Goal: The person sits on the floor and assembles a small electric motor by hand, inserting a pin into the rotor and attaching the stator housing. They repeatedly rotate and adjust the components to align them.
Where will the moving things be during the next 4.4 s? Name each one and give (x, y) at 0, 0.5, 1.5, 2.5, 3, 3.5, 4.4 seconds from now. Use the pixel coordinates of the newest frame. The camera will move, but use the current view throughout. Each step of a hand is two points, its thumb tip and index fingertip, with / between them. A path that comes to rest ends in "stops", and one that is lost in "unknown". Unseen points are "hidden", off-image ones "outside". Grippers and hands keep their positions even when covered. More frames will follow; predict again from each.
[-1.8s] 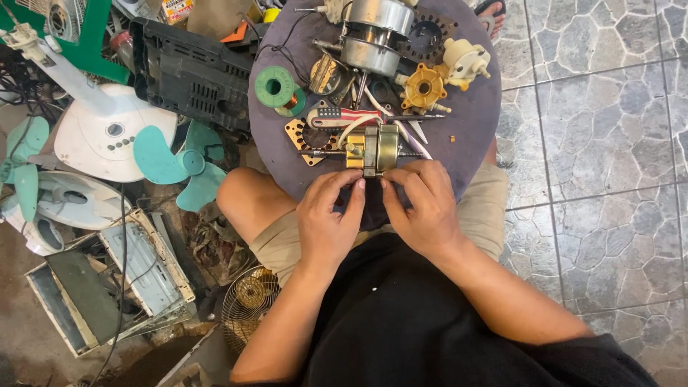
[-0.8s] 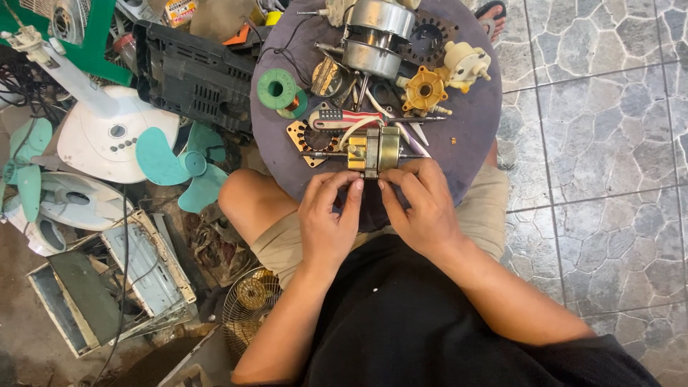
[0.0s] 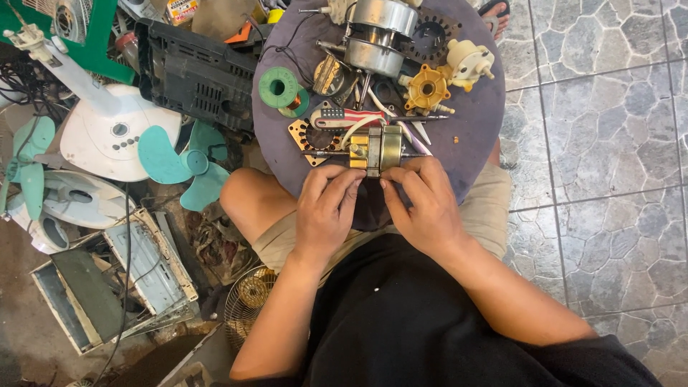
small brass-coloured electric motor: (376, 149) (376, 150) (377, 150) (378, 150) (377, 152) (369, 158) (375, 165)
left hand: (353, 173)/(363, 169) (355, 176)/(362, 170) (359, 175)/(365, 171) (360, 175)/(365, 172) (359, 180)/(363, 173) (384, 186)/(360, 180) (382, 185)/(361, 156)
right hand: (386, 179)/(386, 176) (387, 179)/(387, 176) (388, 181)/(387, 176) (387, 179)/(388, 176) (389, 182)/(389, 178) (392, 186)/(381, 171) (378, 195)/(390, 175)

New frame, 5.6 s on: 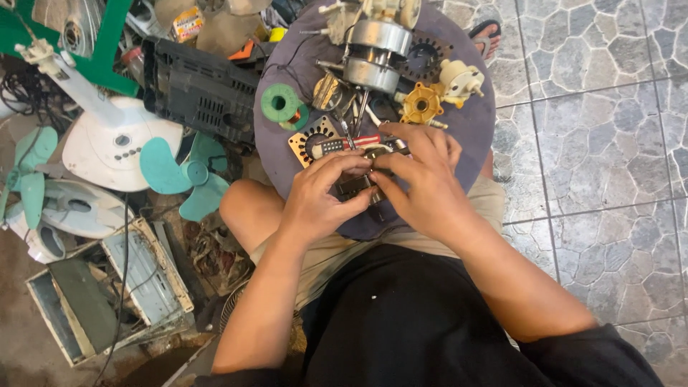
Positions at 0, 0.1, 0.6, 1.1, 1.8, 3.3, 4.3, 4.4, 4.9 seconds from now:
left hand: (374, 190)/(369, 162) (375, 190)/(370, 162) (370, 185)/(359, 154) (362, 184)/(354, 171) (361, 185)/(362, 174) (371, 195)/(354, 185) stops
right hand: (374, 172)/(380, 166) (370, 175)/(378, 172) (373, 168)/(378, 165) (358, 161)/(378, 169) (378, 157)/(375, 152) (378, 166)/(373, 158) (384, 175)/(380, 169) (384, 175)/(382, 171) (379, 177)/(382, 171)

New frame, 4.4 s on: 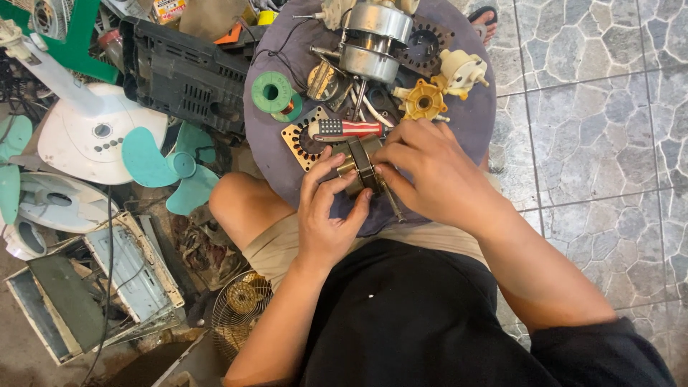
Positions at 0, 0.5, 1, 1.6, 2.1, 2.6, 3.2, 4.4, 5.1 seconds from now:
small brass-coloured electric motor: (360, 166) (359, 169) (358, 171) (360, 174) (364, 172) (359, 174) (361, 175) (363, 175) (359, 180)
right hand: (381, 167)/(378, 163) (376, 170)/(378, 163) (374, 160)/(375, 158) (378, 173)/(378, 164) (382, 169)/(379, 164) (381, 170)/(371, 156) (381, 161)/(364, 145) (377, 162)/(359, 138) (378, 178)/(379, 170)

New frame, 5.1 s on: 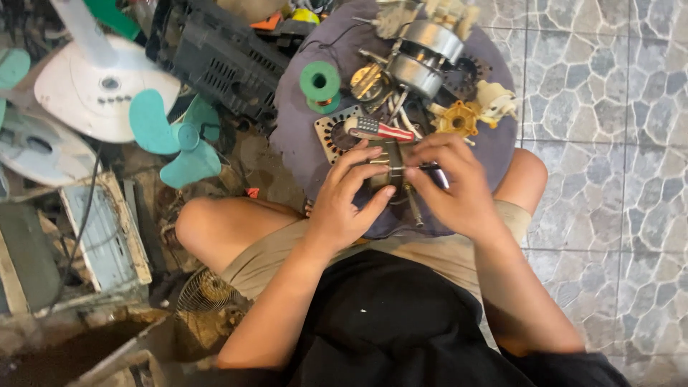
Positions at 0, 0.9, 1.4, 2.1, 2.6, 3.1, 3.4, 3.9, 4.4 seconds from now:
small brass-coloured electric motor: (389, 170) (393, 175) (395, 173) (398, 173) (397, 171) (395, 172) (396, 169) (399, 184) (395, 166)
left hand: (394, 189)/(390, 171) (387, 176)/(387, 175) (385, 176)/(389, 173) (386, 176)/(388, 173) (386, 175)/(387, 173) (386, 183)/(389, 181) (383, 185)/(373, 145) (393, 217)/(383, 153) (381, 188)/(391, 146)
right hand: (407, 171)/(410, 163) (411, 173)/(412, 170) (415, 171)/(414, 169) (416, 178)/(416, 174) (416, 173)/(415, 169) (416, 173)/(415, 169) (401, 200)/(413, 151) (400, 221)/(411, 148) (393, 192)/(415, 146)

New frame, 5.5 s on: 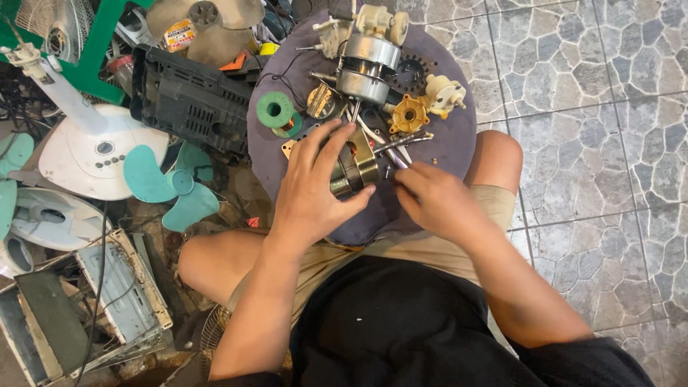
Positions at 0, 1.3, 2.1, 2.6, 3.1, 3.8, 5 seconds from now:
small brass-coloured electric motor: (353, 167) (367, 136) (360, 140) stops
small thin metal bolt: (388, 172) hidden (371, 203) (367, 202) (365, 200) (365, 202) (369, 196)
left hand: (371, 187)/(355, 122) (398, 167)/(352, 90) (365, 205)/(376, 204) (358, 201)/(362, 198) (361, 198)/(359, 196) (369, 208)/(364, 195) (356, 193)/(361, 194)
right hand: (399, 189)/(399, 183) (398, 180)/(392, 163) (375, 203)/(368, 205) (369, 205)/(368, 197) (371, 197)/(369, 195) (374, 204)/(372, 200) (369, 198)/(371, 191)

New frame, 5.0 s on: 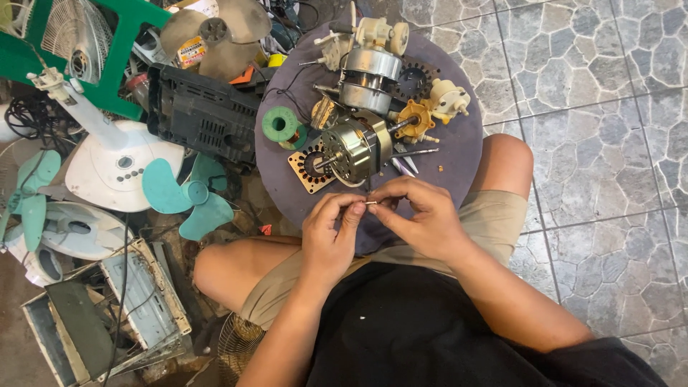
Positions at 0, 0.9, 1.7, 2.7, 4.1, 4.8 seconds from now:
small thin metal bolt: (371, 202) (370, 210) (367, 214) (373, 211) (363, 143) (369, 139)
left hand: (358, 200)/(363, 200) (363, 207)/(355, 189) (359, 206)/(358, 224) (364, 209)/(369, 220) (356, 138)/(353, 134) (356, 136)/(353, 131)
right hand: (371, 205)/(372, 198) (375, 214)/(368, 208) (369, 221)/(373, 212) (377, 216)/(382, 212) (403, 169)/(405, 161) (385, 153)/(384, 131)

